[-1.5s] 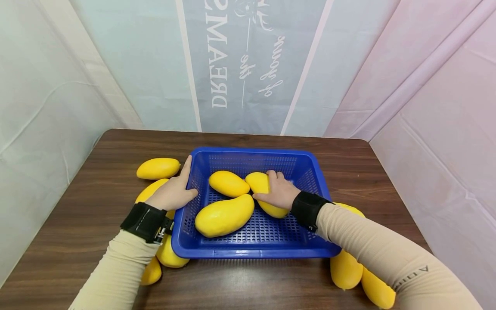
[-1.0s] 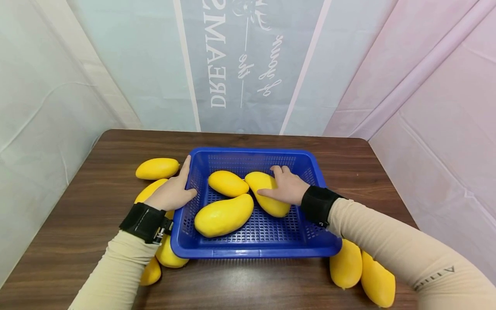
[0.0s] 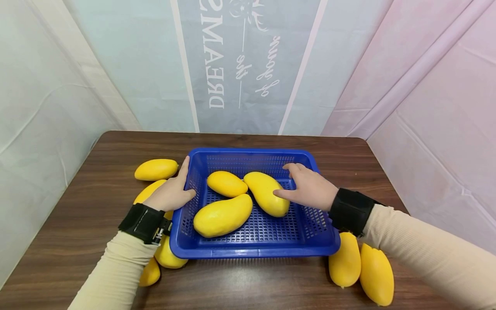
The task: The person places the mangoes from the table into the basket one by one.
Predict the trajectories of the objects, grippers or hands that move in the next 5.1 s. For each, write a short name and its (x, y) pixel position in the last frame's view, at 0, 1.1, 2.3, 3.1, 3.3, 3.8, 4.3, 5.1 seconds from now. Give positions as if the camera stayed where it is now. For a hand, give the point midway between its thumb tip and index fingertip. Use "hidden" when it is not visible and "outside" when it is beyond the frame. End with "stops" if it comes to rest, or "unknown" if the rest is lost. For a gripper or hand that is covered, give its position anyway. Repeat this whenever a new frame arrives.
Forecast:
large long yellow mango: (344, 215) (344, 215) (344, 215) (341, 216) (341, 216) (342, 211) (344, 197) (346, 179)
right hand: (284, 180) (329, 179) (333, 208) (329, 213) (329, 213) (332, 207) (342, 194) (345, 174)

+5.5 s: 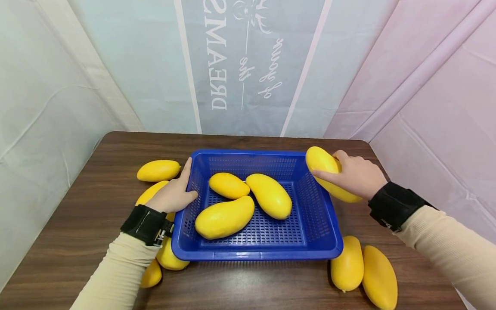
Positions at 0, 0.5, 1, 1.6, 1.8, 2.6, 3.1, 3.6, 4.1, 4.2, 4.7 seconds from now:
large long yellow mango: (332, 175) (307, 173) (298, 176) (290, 179) (289, 181) (289, 183) (296, 204) stops
right hand: (331, 168) (305, 165) (296, 171) (289, 174) (288, 175) (287, 174) (288, 174) (290, 175) (298, 179) (303, 181) (320, 197)

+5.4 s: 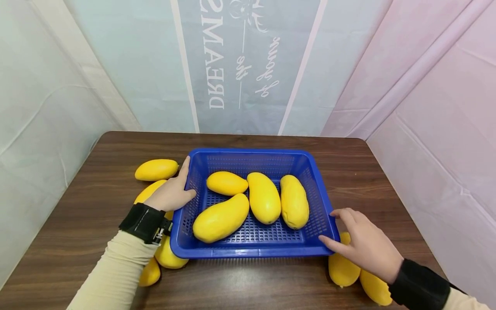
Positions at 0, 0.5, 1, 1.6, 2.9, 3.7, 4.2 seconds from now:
small yellow mango: (344, 261) (344, 261) (344, 261) (344, 259) (347, 254) (361, 227) (350, 224)
right hand: (331, 229) (335, 246) (330, 262) (326, 267) (334, 256) (350, 226) (338, 221)

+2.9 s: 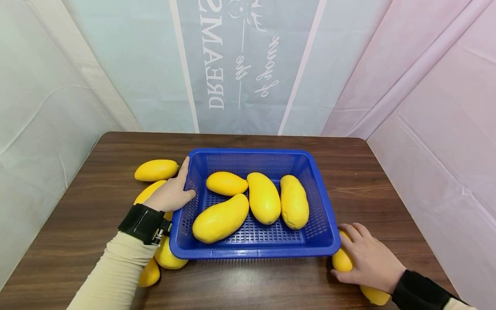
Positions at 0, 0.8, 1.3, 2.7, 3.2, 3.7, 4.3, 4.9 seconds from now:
small yellow mango: (347, 254) (362, 227) (350, 224) (310, 217) (304, 208) (294, 201) (286, 192) (280, 188)
right hand: (335, 256) (350, 226) (338, 221) (300, 224) (297, 215) (287, 205) (278, 197) (273, 193)

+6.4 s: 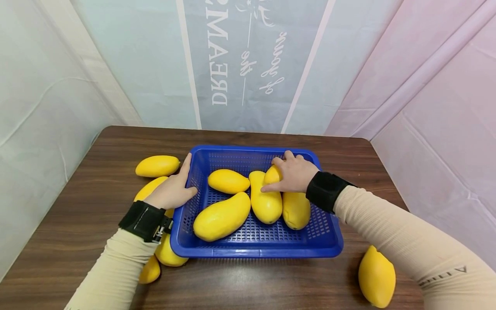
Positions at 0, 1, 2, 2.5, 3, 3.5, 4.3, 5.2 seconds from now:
right hand: (272, 177) (284, 181) (316, 206) (336, 221) (355, 239) (358, 260) (371, 258) (373, 258)

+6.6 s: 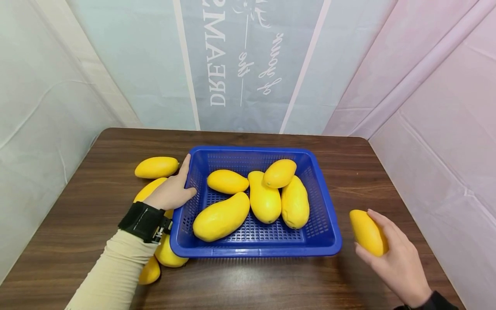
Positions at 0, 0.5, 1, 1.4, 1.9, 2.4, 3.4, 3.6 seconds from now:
golden yellow mango: (370, 233) (361, 219) (330, 214) (308, 214) (291, 221) (283, 228) (280, 232) (280, 232)
right hand: (369, 231) (360, 219) (329, 214) (306, 217) (291, 224) (286, 230) (282, 234) (282, 233)

